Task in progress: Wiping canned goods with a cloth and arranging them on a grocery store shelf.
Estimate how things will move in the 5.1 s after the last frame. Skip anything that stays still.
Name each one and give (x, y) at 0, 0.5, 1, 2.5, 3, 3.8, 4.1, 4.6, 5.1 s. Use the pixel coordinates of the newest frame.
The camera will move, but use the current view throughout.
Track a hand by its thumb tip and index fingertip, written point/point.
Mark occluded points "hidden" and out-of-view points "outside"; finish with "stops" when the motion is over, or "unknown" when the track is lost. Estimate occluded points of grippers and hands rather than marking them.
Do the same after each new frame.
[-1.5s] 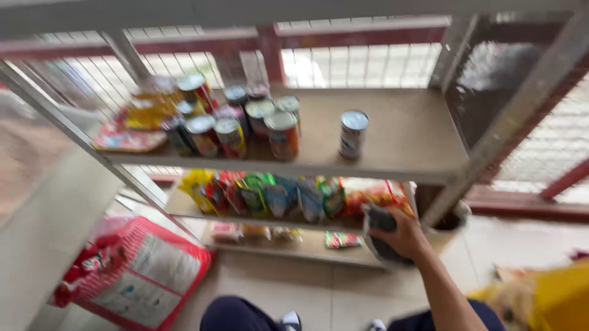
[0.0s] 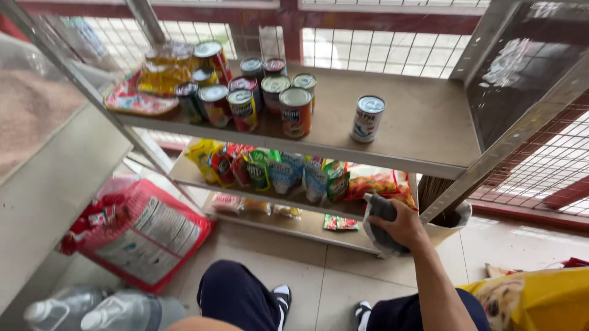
orange Argentina can: (295, 112) (295, 112) (299, 115) (343, 185) (340, 190) (335, 197) (340, 202) (332, 193) (332, 200)
grey cloth: (381, 223) (382, 223) (384, 224) (377, 200) (356, 209) (381, 194) (397, 187) (386, 198) (369, 210)
right hand: (370, 222)/(382, 207) (369, 222)/(382, 206) (368, 222)/(381, 205) (359, 214)/(388, 178) (343, 223)/(365, 180) (354, 208)/(373, 184) (371, 194)/(391, 176) (367, 215)/(383, 178) (347, 229)/(363, 185)

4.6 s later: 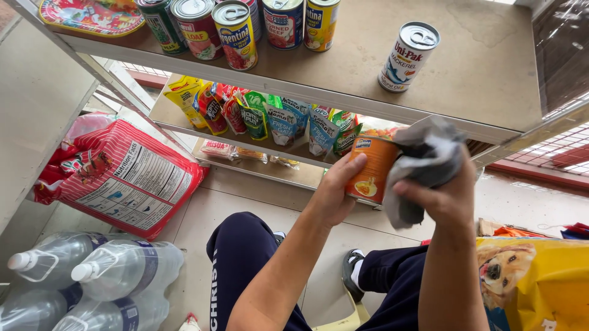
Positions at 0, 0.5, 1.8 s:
orange Argentina can: (372, 169) (368, 177) (356, 158)
grey cloth: (424, 165) (399, 179) (411, 165)
left hand: (362, 159)/(377, 153) (370, 161)/(379, 154) (363, 152)/(353, 118)
right hand: (395, 184)/(424, 138) (367, 200)/(394, 145) (389, 164)/(411, 142)

